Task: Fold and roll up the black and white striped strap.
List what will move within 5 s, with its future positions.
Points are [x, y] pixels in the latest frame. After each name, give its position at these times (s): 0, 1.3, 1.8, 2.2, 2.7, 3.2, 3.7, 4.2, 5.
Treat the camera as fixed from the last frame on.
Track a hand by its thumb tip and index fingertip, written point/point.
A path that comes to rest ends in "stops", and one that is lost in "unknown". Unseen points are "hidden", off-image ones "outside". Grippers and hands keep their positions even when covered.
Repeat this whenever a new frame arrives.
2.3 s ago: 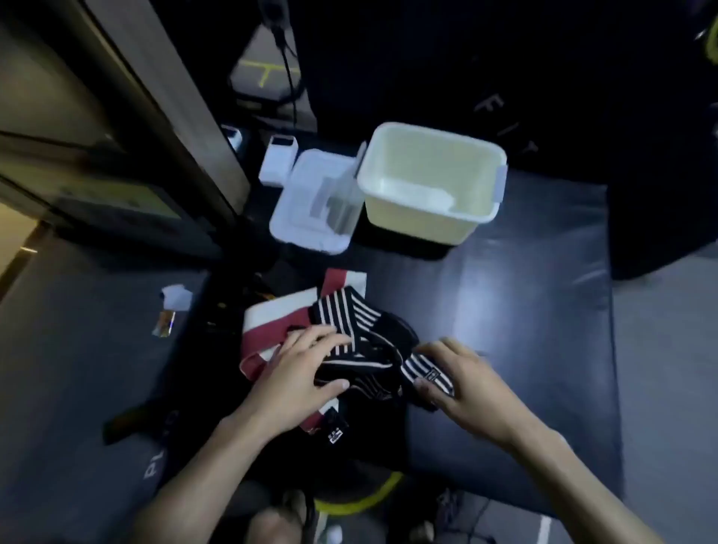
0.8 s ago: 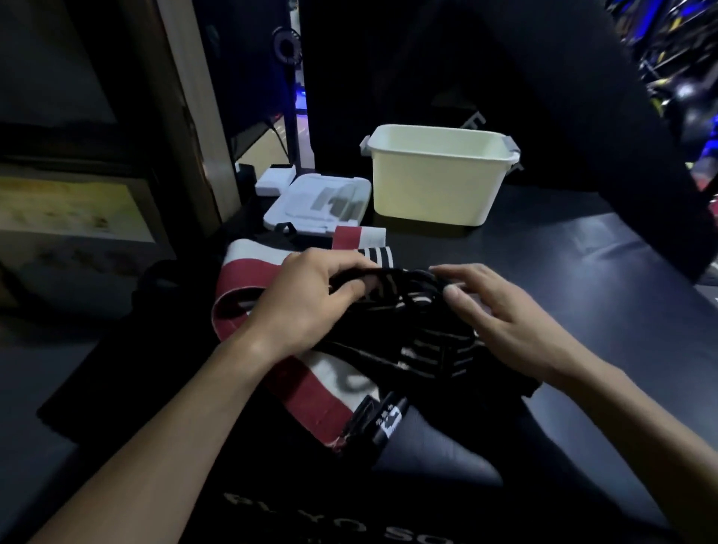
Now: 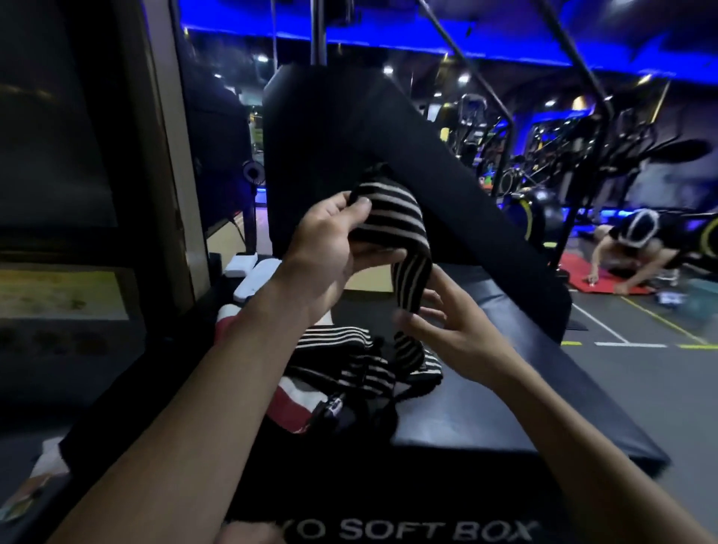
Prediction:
black and white striped wrist strap: [406, 247] [471, 380] [471, 374] [473, 362] [462, 348] stops
black and white striped wrist strap: [337, 357] [337, 357] [337, 357] [337, 357] [337, 357] [342, 352] [400, 316] [447, 327] [450, 365]
left hand: [365, 204]/[389, 206] [463, 386]/[466, 369] [463, 376]/[464, 365] [474, 383]/[475, 365] [423, 346]/[434, 342] [339, 346]/[334, 325] [389, 311]/[393, 306] [427, 352]/[439, 325] [430, 372]/[430, 364]
right hand: [392, 313]/[392, 271] [467, 336]/[470, 306] [448, 338]/[450, 329] [446, 329]/[447, 312] [441, 357]/[435, 346] [413, 387]/[407, 370] [415, 333]/[406, 322] [461, 324]/[451, 317] [490, 339]/[488, 316]

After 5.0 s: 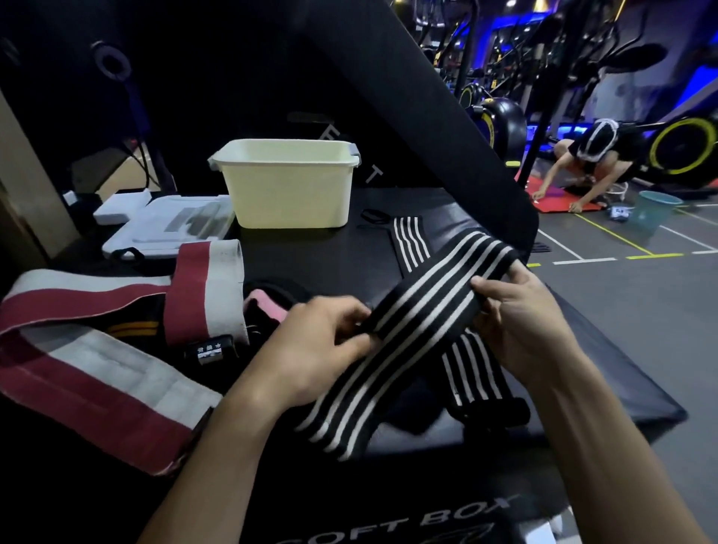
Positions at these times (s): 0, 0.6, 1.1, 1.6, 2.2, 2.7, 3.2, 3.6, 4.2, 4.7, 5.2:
black and white striped wrist strap: [409, 325] [449, 301] [444, 307] [444, 309] [446, 310] [450, 318] [455, 321] [442, 308] [451, 325] [457, 329] [464, 319]
left hand: [380, 342]/[379, 330] [421, 282]/[421, 267] [428, 308]/[427, 276] [426, 309]/[433, 284] [439, 329]/[436, 305] [454, 370]/[471, 357] [468, 391]/[471, 363] [429, 375]/[438, 346] [458, 389]/[462, 370] [467, 389]/[478, 374] [483, 381]/[488, 345]
right hand: [466, 283]/[462, 250] [465, 231]/[458, 195] [422, 238]/[421, 203] [428, 235]/[415, 230] [413, 278]/[410, 263] [510, 366]/[487, 361] [477, 397]/[483, 370] [458, 374]/[458, 351] [471, 437]/[470, 422] [491, 425]/[494, 414] [518, 393]/[527, 375]

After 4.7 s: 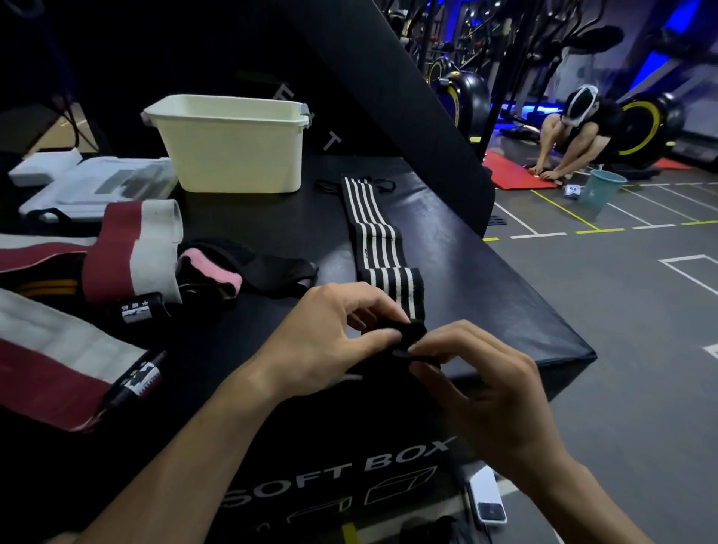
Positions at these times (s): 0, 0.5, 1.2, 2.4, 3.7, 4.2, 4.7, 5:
black and white striped wrist strap: [387, 278] [392, 266] [388, 260] [391, 282] [394, 274] [393, 265] [394, 259] [389, 264]
left hand: [396, 335]/[406, 320] [409, 326]/[415, 292] [414, 321]/[420, 281] [405, 369]/[424, 357] [369, 235]/[350, 260] [359, 214]/[365, 225] [391, 296]/[391, 291] [394, 341]/[395, 328]
right hand: [415, 366]/[417, 355] [439, 334]/[447, 316] [423, 330]/[442, 300] [422, 376]/[430, 367] [428, 365]/[434, 354] [423, 357]/[427, 347] [409, 344]/[413, 338] [404, 345]/[407, 337]

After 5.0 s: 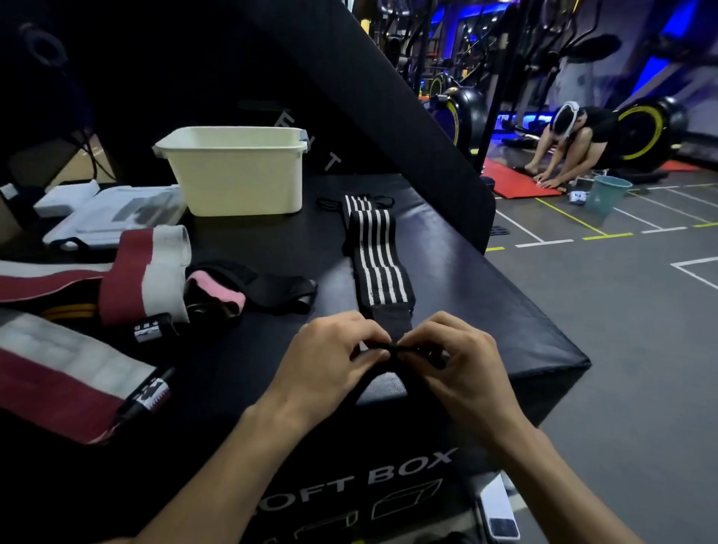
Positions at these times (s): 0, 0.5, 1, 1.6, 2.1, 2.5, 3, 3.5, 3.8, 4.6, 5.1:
black and white striped wrist strap: [381, 280] [378, 280] [378, 281] [377, 288] [378, 290] [380, 287] [378, 288] [382, 289] [380, 288] [383, 298] [382, 299]
left hand: [389, 354]/[389, 341] [382, 354]/[386, 346] [385, 357]/[388, 351] [391, 371]/[392, 365] [389, 359]/[381, 362] [395, 349]/[382, 349] [397, 353]/[387, 350] [393, 339]/[375, 351] [397, 352]/[378, 346] [400, 351]/[381, 353] [401, 357]/[385, 353]
right hand: [399, 357]/[401, 349] [416, 357]/[419, 355] [414, 361]/[412, 352] [411, 376]/[415, 370] [406, 365]/[414, 370] [401, 355]/[424, 367] [397, 361]/[409, 359] [399, 350]/[414, 360] [398, 349]/[425, 367] [406, 357]/[417, 363] [404, 371]/[406, 358]

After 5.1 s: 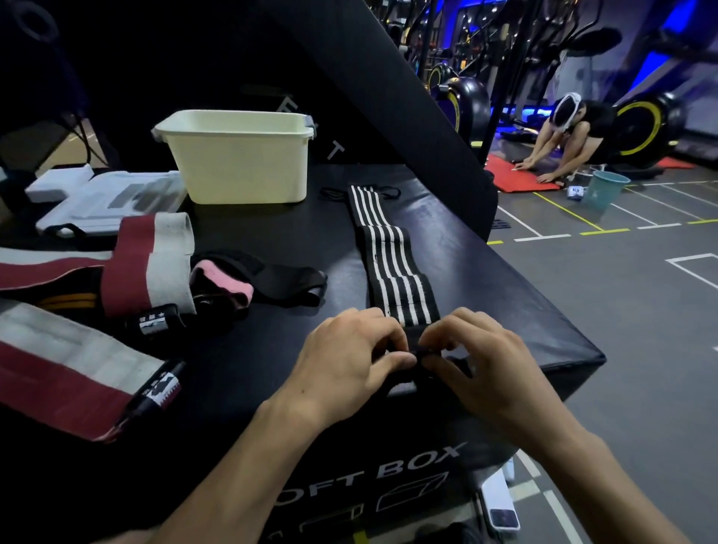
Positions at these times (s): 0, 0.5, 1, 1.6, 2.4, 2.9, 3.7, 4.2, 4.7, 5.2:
left hand: [420, 351]/[402, 347] [421, 358]/[408, 339] [416, 335]/[405, 341] [413, 315]/[404, 327] [412, 322]/[404, 321] [416, 315]/[395, 336] [408, 303]/[413, 276] [405, 257]/[387, 252] [417, 261]/[417, 263] [430, 276]/[418, 265]
right hand: [422, 365]/[425, 353] [422, 353]/[423, 346] [425, 336]/[427, 343] [418, 346]/[418, 332] [415, 353]/[414, 325] [414, 342]/[409, 323] [419, 337]/[415, 351] [424, 335]/[417, 350] [423, 336]/[417, 344] [409, 319]/[414, 327]

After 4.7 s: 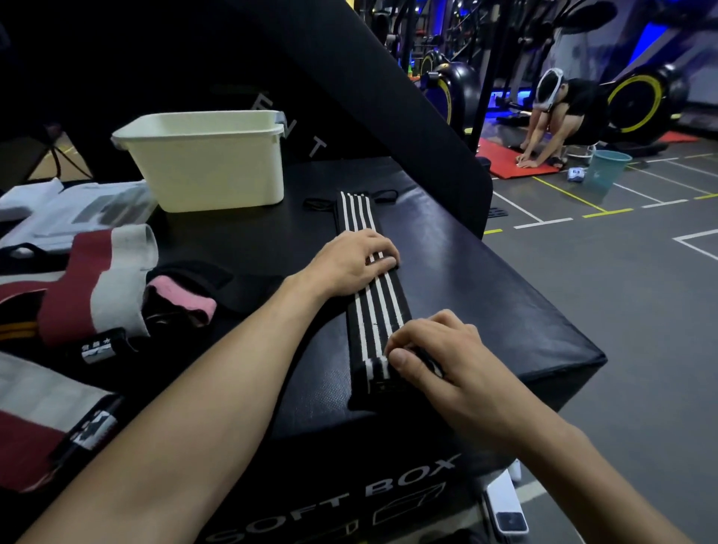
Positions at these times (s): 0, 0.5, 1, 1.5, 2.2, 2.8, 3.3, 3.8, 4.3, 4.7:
black and white striped wrist strap: [376, 303] [372, 312] [371, 309] [372, 316] [366, 313] [372, 300] [370, 314] [365, 308] [362, 299] [361, 298]
left hand: [396, 261]/[398, 263] [407, 278]/[398, 265] [407, 276]/[396, 261] [409, 290]/[392, 274] [404, 281]/[395, 269] [389, 261]/[387, 260] [400, 295]/[399, 275] [393, 282]/[393, 270] stops
right hand: [392, 351]/[389, 357] [380, 330]/[388, 337] [367, 376]/[373, 342] [383, 365]/[380, 342] [374, 327]/[369, 317] [378, 363]/[372, 322] [379, 372]/[364, 336] [368, 319]/[367, 325] [366, 308]/[377, 313] [351, 354]/[362, 320]

